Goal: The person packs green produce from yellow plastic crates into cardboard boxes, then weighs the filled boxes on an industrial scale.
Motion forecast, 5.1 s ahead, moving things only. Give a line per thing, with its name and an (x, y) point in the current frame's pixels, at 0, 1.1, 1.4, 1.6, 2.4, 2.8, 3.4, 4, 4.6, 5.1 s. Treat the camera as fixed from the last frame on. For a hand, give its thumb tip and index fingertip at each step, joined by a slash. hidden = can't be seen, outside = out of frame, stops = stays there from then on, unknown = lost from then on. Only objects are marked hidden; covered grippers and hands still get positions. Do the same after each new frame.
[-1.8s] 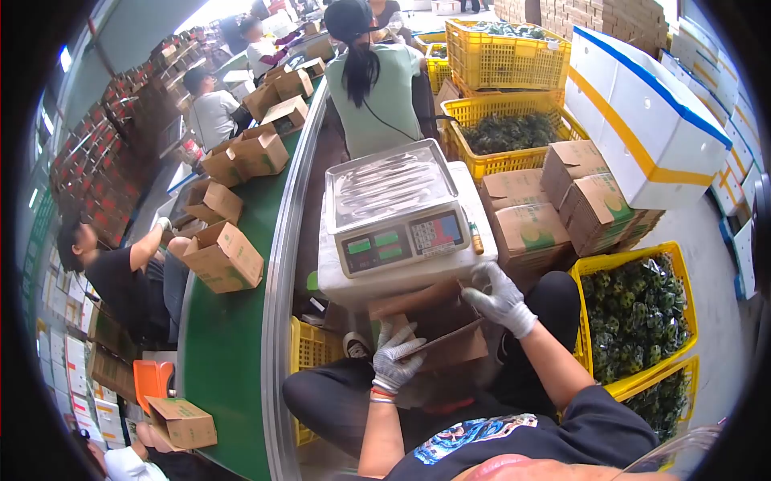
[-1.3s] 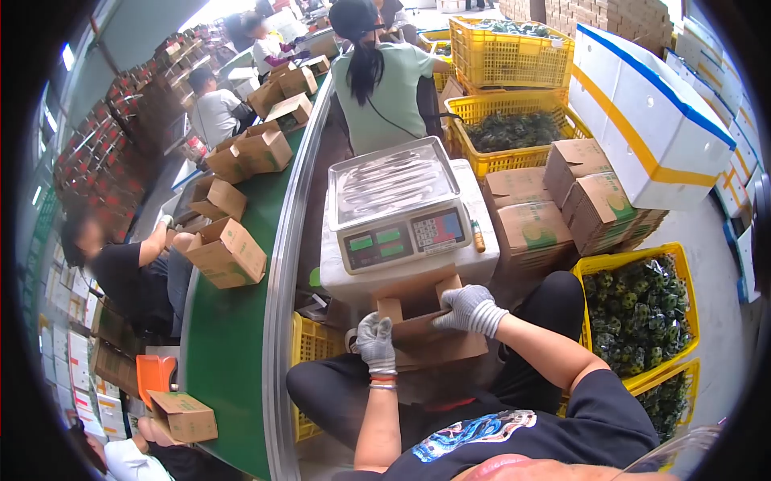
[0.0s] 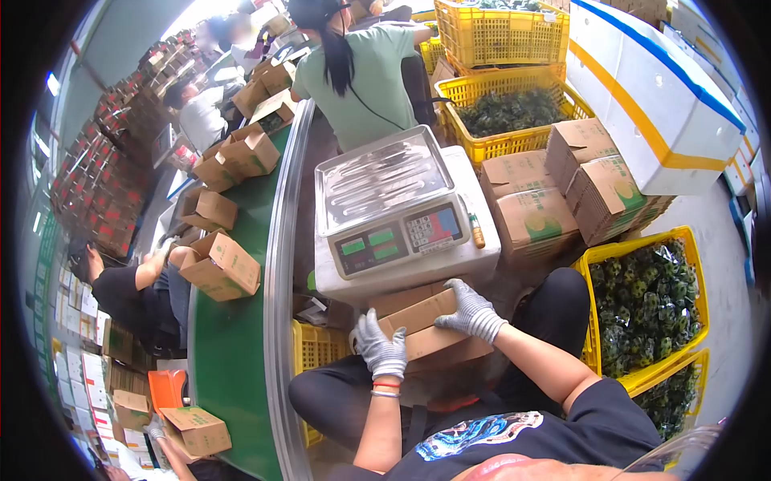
brown cardboard box with green print: (419, 325) (525, 247) (663, 285) (647, 327) (645, 300) (643, 295) (638, 291) (637, 309) (629, 288) (627, 303)
handful of plastic-wrapped green fruit: hidden hidden (625, 428) (675, 406) hidden hidden hidden hidden hidden hidden
handful of plastic-wrapped green fruit: hidden hidden hidden hidden hidden hidden (607, 422) (660, 417) hidden hidden
left hand: (400, 330)/(372, 311) (460, 260)/(464, 226) (633, 275)/(640, 268) (631, 304)/(637, 302) (612, 288)/(624, 286) (607, 287)/(621, 284) (599, 283)/(614, 280) (611, 292)/(622, 291) (589, 280)/(599, 272) (599, 284)/(614, 282)
right hand: (437, 323)/(450, 286) (612, 420)/(616, 417) (624, 423)/(625, 422) (676, 410)/(680, 396) (588, 435)/(607, 432) (589, 436)/(608, 430) (592, 425)/(610, 413) (658, 414)/(661, 406) (615, 417)/(623, 412) (583, 409)/(596, 399)

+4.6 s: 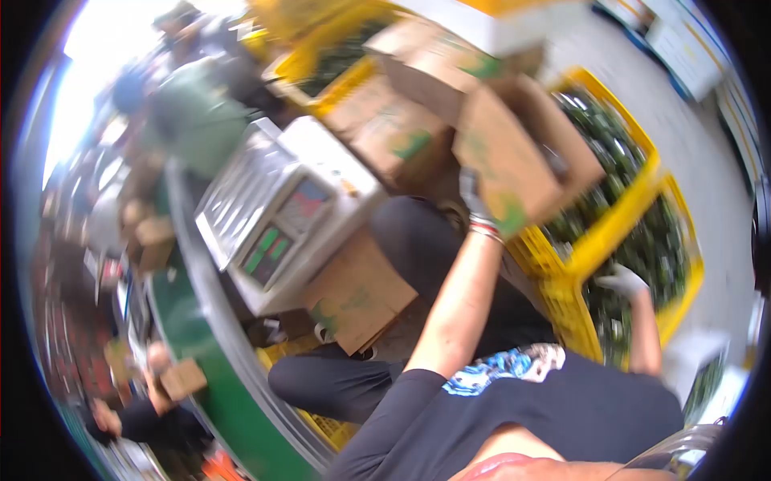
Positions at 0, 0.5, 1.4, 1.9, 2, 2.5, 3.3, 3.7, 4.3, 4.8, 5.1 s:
brown cardboard box with green print: (524, 154) (536, 170) (532, 166) (371, 123) (294, 147) (215, 198) (196, 221) (207, 199) (200, 202) (199, 205) (171, 257)
left hand: (469, 170)/(482, 156) (488, 168)/(509, 156) (471, 173)/(500, 152) (301, 195)/(310, 157) (219, 214)/(231, 177) (189, 234)/(171, 228) (178, 270)/(174, 260) (198, 236)/(182, 228) (189, 232)/(182, 226) (176, 238)/(185, 233) (159, 308)/(161, 300)
right hand: (600, 286)/(608, 275) (565, 289)/(576, 272) (617, 174)/(617, 133) (411, 206)/(397, 166) (365, 197)/(356, 120) (265, 181)/(250, 149) (203, 186)/(195, 180) (203, 212)/(205, 209) (221, 172)/(210, 147) (243, 197)/(213, 152) (209, 256)/(178, 212)

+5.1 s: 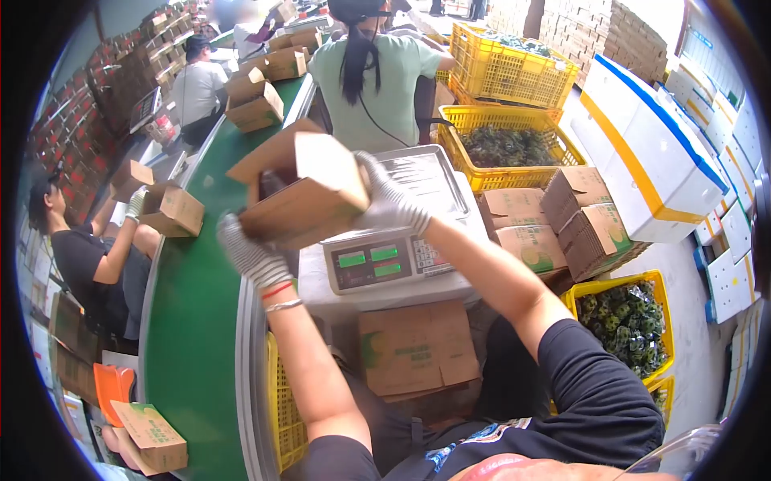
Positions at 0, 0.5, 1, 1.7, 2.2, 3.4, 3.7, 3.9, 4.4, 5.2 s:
brown cardboard box with green print: (301, 186) (190, 290) (187, 298) stops
brown cardboard box with green print: (418, 348) (418, 348) (417, 351) (424, 338) (431, 361) (427, 348) (429, 345) stops
left hand: (230, 217)/(236, 210) (207, 291)/(164, 287) (337, 325)/(313, 313) (370, 352)/(369, 347) (425, 384)/(380, 343) (392, 354)/(369, 341) (397, 354)/(374, 340) (393, 351)/(373, 340) (391, 347)/(376, 339) (407, 344)/(387, 323)
right hand: (349, 225)/(351, 155) (250, 344)/(241, 297) (437, 356)/(457, 321) (473, 331)/(492, 296) (464, 365)/(457, 319) (446, 376)/(441, 360) (449, 381)/(441, 352) (437, 378)/(427, 361) (491, 325)/(495, 312) (462, 347)/(473, 317)

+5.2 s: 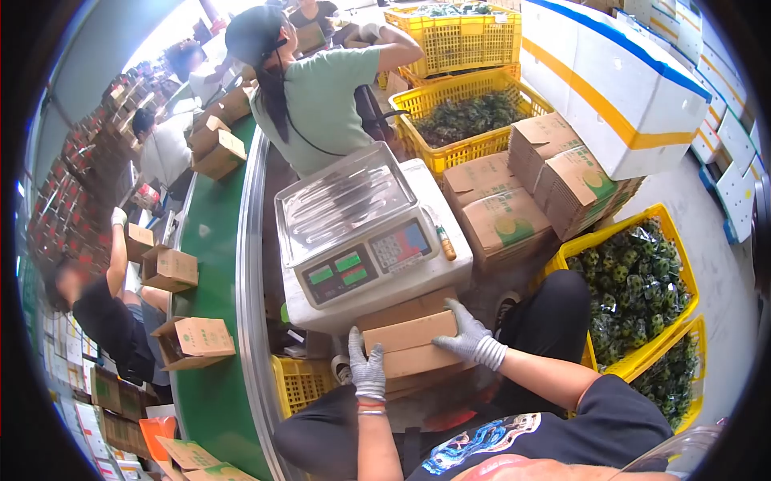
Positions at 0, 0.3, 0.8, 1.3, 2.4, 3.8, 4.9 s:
brown cardboard box with green print: (410, 343) (405, 345) (400, 340) (414, 343) (514, 256) (463, 316) (645, 267)
handful of plastic-wrapped green fruit: hidden hidden hidden hidden hidden (659, 372) (633, 275)
left hand: (381, 345)/(359, 329) (385, 348)/(356, 330) (384, 351)/(357, 334) (396, 350)/(403, 319) (506, 293)/(486, 222) (413, 332)/(423, 313) (599, 279)/(622, 258)
right hand: (435, 340)/(445, 306) (424, 341)/(432, 304) (417, 340)/(431, 302) (529, 293)/(532, 265) (604, 394)/(621, 386) (654, 390)/(667, 375) (610, 423)/(634, 417)

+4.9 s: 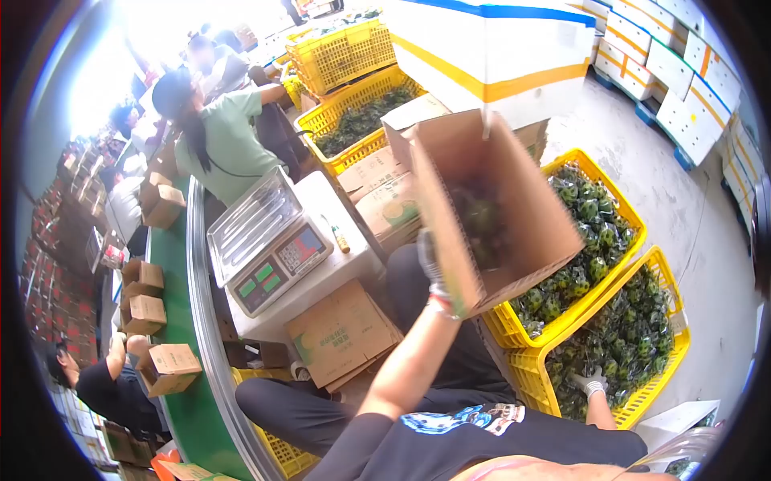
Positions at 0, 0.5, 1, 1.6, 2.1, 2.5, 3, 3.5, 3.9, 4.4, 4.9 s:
brown cardboard box with green print: (492, 210) (546, 262) (533, 257) (539, 270) (545, 294) (540, 280) (533, 276) (533, 281) (511, 273) (467, 241) (437, 238)
handful of plastic-wrapped green fruit: hidden hidden hidden (606, 373) (601, 260) (544, 251) (536, 246) hidden hidden hidden hidden
handful of plastic-wrapped green fruit: hidden hidden hidden hidden hidden hidden (611, 319) (598, 267) (513, 270) (448, 231) (436, 240)
left hand: (427, 235)/(461, 209) (502, 260)/(519, 257) (488, 258)/(504, 251) (500, 260)/(513, 253) (508, 267)/(521, 260) (489, 261)/(512, 253) (485, 260)/(505, 253) (491, 265)/(514, 255) (460, 262)/(494, 244) (414, 258)/(445, 231) (394, 259)/(428, 221)
right hand: (572, 379)/(603, 367) (578, 379)/(593, 364) (578, 388)/(594, 376) (599, 377)/(602, 373) (630, 287)/(624, 273) (600, 315)/(626, 288) (605, 323)/(616, 314) (599, 278)/(614, 239) (514, 280)/(504, 253) (484, 277)/(452, 232) (441, 241)/(431, 226)

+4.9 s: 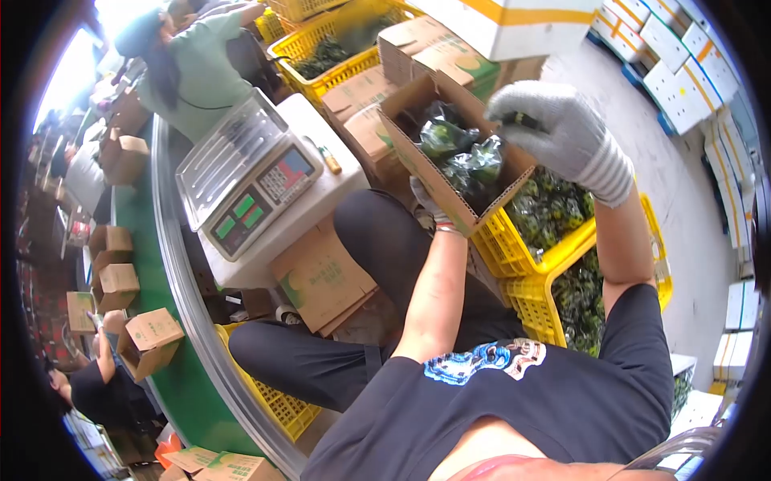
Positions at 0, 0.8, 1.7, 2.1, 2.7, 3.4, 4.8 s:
brown cardboard box with green print: (455, 150) (374, 102) (203, 145) (196, 155) (196, 155) (190, 140) (191, 151)
handful of plastic-wrapped green fruit: (460, 150) (372, 68) (191, 139) (190, 141) (192, 138) (194, 134) (191, 140)
left hand: (410, 171)/(448, 130) (296, 182)/(301, 144) (159, 182)/(159, 176) (155, 219)/(151, 213) (164, 193)/(153, 178) (169, 171)/(162, 162) (163, 194)/(159, 187)
right hand: (509, 133)/(501, 115) (398, 203)/(401, 143) (244, 124)/(236, 77) (251, 75)/(245, 59) (169, 159)/(167, 155) (215, 130)/(204, 114) (236, 154)/(218, 111)

